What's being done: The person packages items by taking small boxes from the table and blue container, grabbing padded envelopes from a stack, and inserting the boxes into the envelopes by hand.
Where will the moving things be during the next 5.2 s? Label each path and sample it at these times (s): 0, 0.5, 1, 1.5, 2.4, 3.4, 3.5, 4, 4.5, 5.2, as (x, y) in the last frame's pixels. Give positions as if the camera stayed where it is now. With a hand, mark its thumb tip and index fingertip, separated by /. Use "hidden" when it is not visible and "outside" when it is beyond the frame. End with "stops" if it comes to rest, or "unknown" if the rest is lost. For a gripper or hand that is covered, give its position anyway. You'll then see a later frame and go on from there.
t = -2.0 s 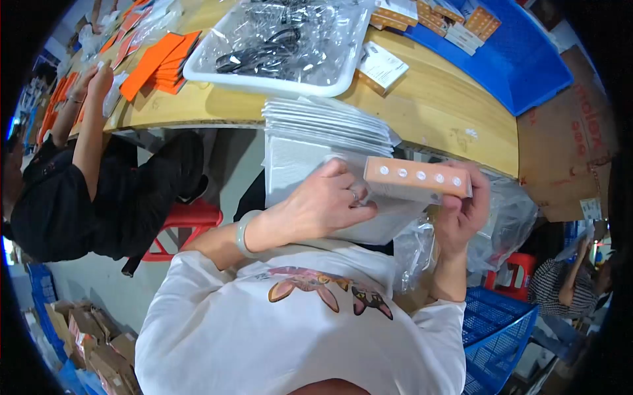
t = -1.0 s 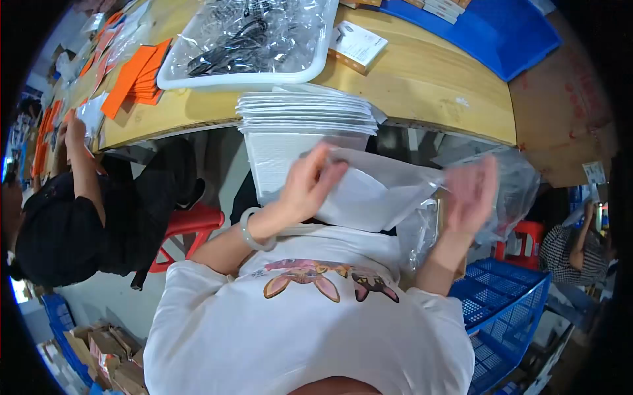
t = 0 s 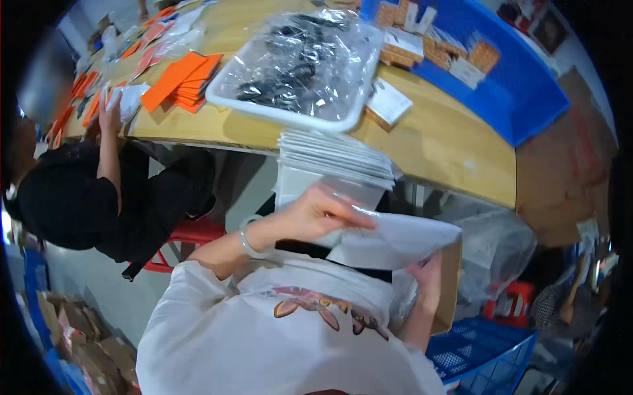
white tray of bagged cables: (295, 69) (297, 69) (280, 73) stops
small white and orange box: (388, 103) (388, 103) (407, 133) (395, 198) hidden hidden hidden hidden hidden hidden
white padded envelope: hidden hidden hidden (313, 211) (352, 214) (380, 232) (382, 238) (371, 248) hidden hidden
left hand: (349, 225)/(368, 224) (274, 120)/(278, 105) (253, 190)/(258, 185) (314, 199)/(323, 183) (329, 190)/(346, 189) (355, 207)/(354, 200) (353, 213)/(364, 195) (338, 235)/(362, 235) (331, 362)/outside (289, 204)/(282, 181)
right hand: (397, 264)/(411, 239) (526, 267)/(529, 267) (398, 177)/(415, 142) (408, 209)/(425, 191) (368, 240)/(368, 229) (434, 266)/(432, 262) (429, 239)/(429, 226) (418, 237)/(416, 229) (528, 337)/(537, 344) (408, 36)/(402, 41)

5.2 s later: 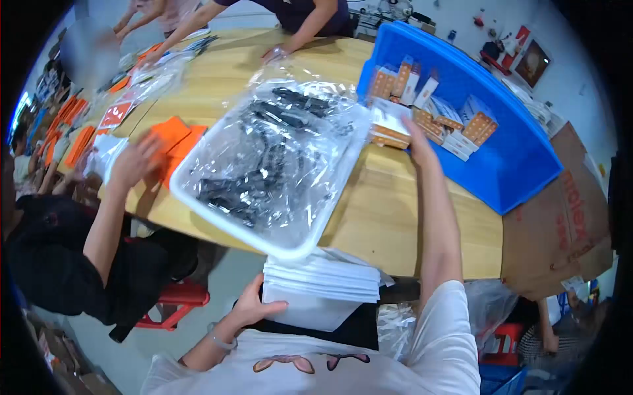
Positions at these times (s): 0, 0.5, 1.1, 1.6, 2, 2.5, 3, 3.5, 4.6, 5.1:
stack of white padded envelopes: (318, 291) (311, 291) (333, 289) (333, 309) stops
small white and orange box: hidden (485, 125) (486, 151) (483, 213) (382, 295) (360, 341) hidden hidden hidden hidden
white padded envelope: hidden hidden hidden hidden (329, 335) (342, 352) (338, 346) (347, 334) hidden hidden
small white and orange box: hidden (479, 120) (477, 143) (443, 193) (443, 193) (443, 193) (443, 193) (443, 193) (443, 193) (437, 244)
small white and orange box: (390, 115) (360, 229) stops
small white and orange box: (390, 126) (364, 178) stops
small white and orange box: hidden (472, 113) (466, 139) (403, 179) stops
small white and orange box: (390, 138) (372, 148) stops
left hand: (281, 304)/(272, 278) (280, 308)/(276, 284) (297, 305)/(287, 280) (297, 313)/(275, 286) (328, 317)/(333, 307) (333, 343)/(343, 328) (342, 338)/(341, 320) (331, 316)/(331, 306) (312, 307)/(309, 292) (322, 318)/(314, 313)
right hand: (407, 114)/(398, 116) (469, 132)/(485, 133) (463, 167)/(477, 168) (486, 235)/(483, 225) (396, 318)/(404, 292) (361, 358)/(362, 340) (341, 337)/(346, 327) (417, 333)/(413, 325) (505, 273)/(513, 246) (433, 270)/(445, 250)

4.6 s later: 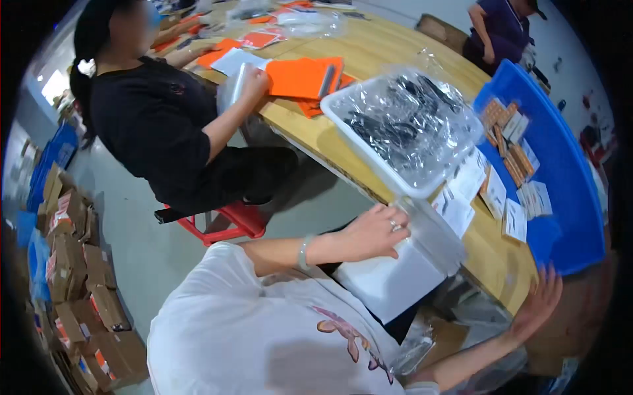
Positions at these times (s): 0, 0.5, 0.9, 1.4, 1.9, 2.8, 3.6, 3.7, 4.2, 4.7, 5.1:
small white and orange box: (514, 220) (498, 256) (495, 256) (475, 281) hidden hidden hidden hidden hidden hidden hidden
white padded envelope: hidden (392, 276) (394, 283) (396, 284) (406, 297) (412, 294) outside hidden hidden hidden hidden
small white and orange box: (452, 211) (452, 211) (452, 211) (452, 211) (452, 211) (452, 211) (452, 211) (452, 211) (455, 216) (475, 245) (476, 248)
left hand: (394, 251)/(403, 233) (401, 261)/(399, 251) (402, 267)/(401, 260) (414, 272)/(410, 268) (407, 273)/(403, 277) (406, 261)/(410, 258) (378, 211)/(381, 201) (382, 225)/(379, 211) (378, 252)/(383, 235) (309, 109)/(306, 100) (309, 110)/(307, 99)
right hand: (545, 292)/(556, 274) (487, 278)/(503, 264) (486, 277)/(500, 259) (485, 296)/(492, 284) (421, 314)/(436, 304) (453, 315)/(454, 306) outside outside (452, 251)/(458, 229) (467, 271)/(480, 257) (466, 270)/(480, 257)

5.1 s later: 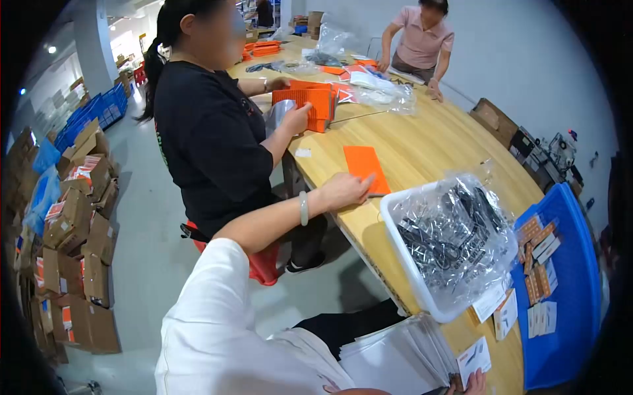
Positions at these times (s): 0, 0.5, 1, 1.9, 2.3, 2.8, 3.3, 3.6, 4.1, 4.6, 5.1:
small white and orange box: (474, 361) (474, 362) (478, 368) outside hidden hidden hidden hidden hidden hidden hidden
white padded envelope: hidden hidden hidden (380, 393) outside (399, 394) (388, 391) hidden hidden hidden hidden
small white and orange box: (491, 298) (491, 298) (491, 298) (491, 298) (491, 298) (491, 298) (491, 298) (491, 298) (491, 298) (491, 298) (470, 352)
flat orange card: (366, 170) (353, 115) hidden hidden hidden hidden hidden hidden hidden hidden hidden
left hand: (363, 196)/(364, 182) (346, 114)/(345, 113) (372, 117)/(376, 102) (391, 380)/(391, 383) (406, 384)/(417, 375) (409, 372)/(416, 369) (394, 379)/(407, 384) outside/(501, 391) (491, 347)/(526, 323) (393, 373)/(406, 373) (396, 364)/(406, 361)
right hand: (458, 380)/(474, 372) (457, 381)/(473, 372) (469, 385)/(483, 378) outside/(423, 394) (416, 387)/(428, 380) outside outside outside outside/(525, 383) (521, 325)/(532, 308) (449, 376)/(469, 356)

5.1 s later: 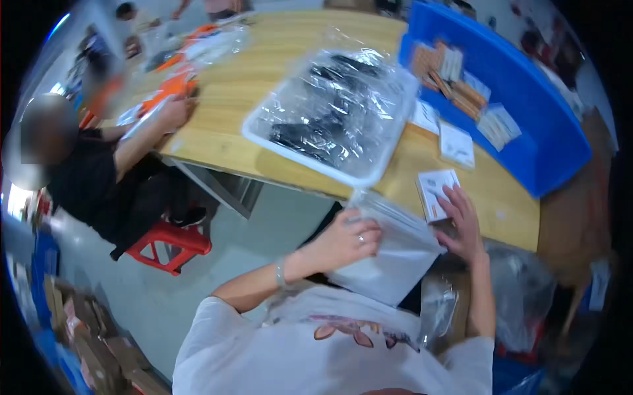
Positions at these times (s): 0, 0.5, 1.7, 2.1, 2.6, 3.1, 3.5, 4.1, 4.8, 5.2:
white tray of bagged cables: (333, 117) (333, 117) (333, 117) (333, 117) (333, 117) (329, 121) (261, 81) (243, 77) stops
large blue plastic bin: (500, 97) (500, 97) (500, 97) (500, 97) (500, 97) (500, 97) (500, 97) (450, 86) (455, 95) (445, 96)
stack of white padded envelopes: (388, 242) (388, 242) (388, 242) (388, 242) (388, 242) (388, 242) (388, 242) (361, 233) (356, 246) (340, 260)
small white and orange box: (439, 195) (435, 256) hidden hidden hidden hidden hidden hidden hidden hidden
white padded envelope: (381, 262) (399, 283) (413, 275) (413, 285) hidden hidden hidden hidden hidden hidden
small white and orange box: (456, 144) (456, 144) (456, 144) (456, 144) (456, 144) (456, 144) (456, 144) (456, 144) (431, 160) (382, 162)
left hand: (370, 251)/(376, 242) (391, 277)/(402, 269) (392, 250)/(398, 243) (380, 269)/(396, 268) (296, 187)/(286, 165) (308, 155)/(294, 147) (240, 118)/(226, 114) (350, 250)/(344, 224) (326, 246)/(335, 239) (330, 244)/(330, 239)
right hand: (437, 229)/(438, 199) (465, 271)/(484, 248) (456, 283)/(459, 271) (457, 276)/(452, 262) (494, 273)/(493, 261) (409, 201)/(409, 164) (496, 114)/(505, 94) (514, 68)/(526, 63) (394, 144)/(392, 126) (516, 163)/(537, 162)

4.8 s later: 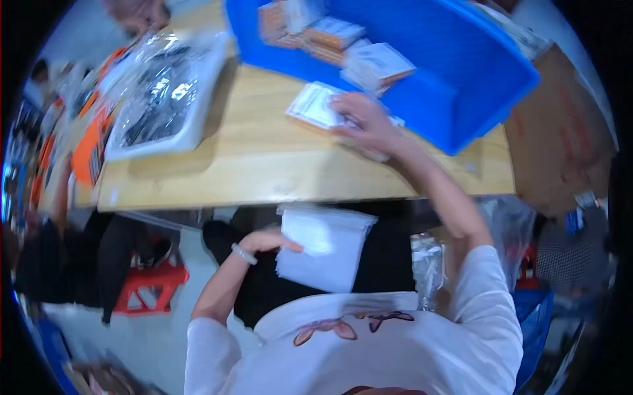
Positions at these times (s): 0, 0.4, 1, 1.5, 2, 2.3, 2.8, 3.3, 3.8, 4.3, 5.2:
large blue plastic bin: (396, 59) (381, 58) (347, 43) (312, 43) (307, 39) (304, 42) (304, 42) (304, 42) (299, 38) (281, 110) (281, 110)
stack of white padded envelopes: (324, 247) (314, 263) (274, 257) (182, 263) (143, 184) (178, 241) (228, 229) (252, 229) (254, 221) (222, 218) (260, 228)
small white and orange box: (381, 133) (328, 149) (328, 149) (328, 149) (328, 149) (328, 149) (328, 149) (328, 149) (328, 149) (328, 149) (375, 188)
open cardboard box with plastic scraps: (433, 267) (433, 267) (433, 267) (433, 267) (433, 267) (433, 267) (425, 275) (380, 286) stops
left hand: (295, 250)/(302, 237) (299, 239)/(297, 233) (267, 241)/(267, 240) (168, 266)/(156, 212) (133, 190)/(129, 155) (180, 255)/(163, 227) (213, 248)/(203, 232) (236, 241)/(219, 218) (238, 243)/(224, 218) (205, 239)/(192, 208) (242, 239)/(225, 217)
right hand: (335, 130)/(329, 109) (477, 117)/(499, 112) (395, 131)/(415, 103) (392, 128)/(397, 114) (399, 130)/(412, 110) (387, 178)/(424, 158) (394, 278)/(398, 278) (396, 177)/(440, 156) (416, 125)/(419, 112) (397, 151)/(426, 129) (374, 217)/(375, 200)

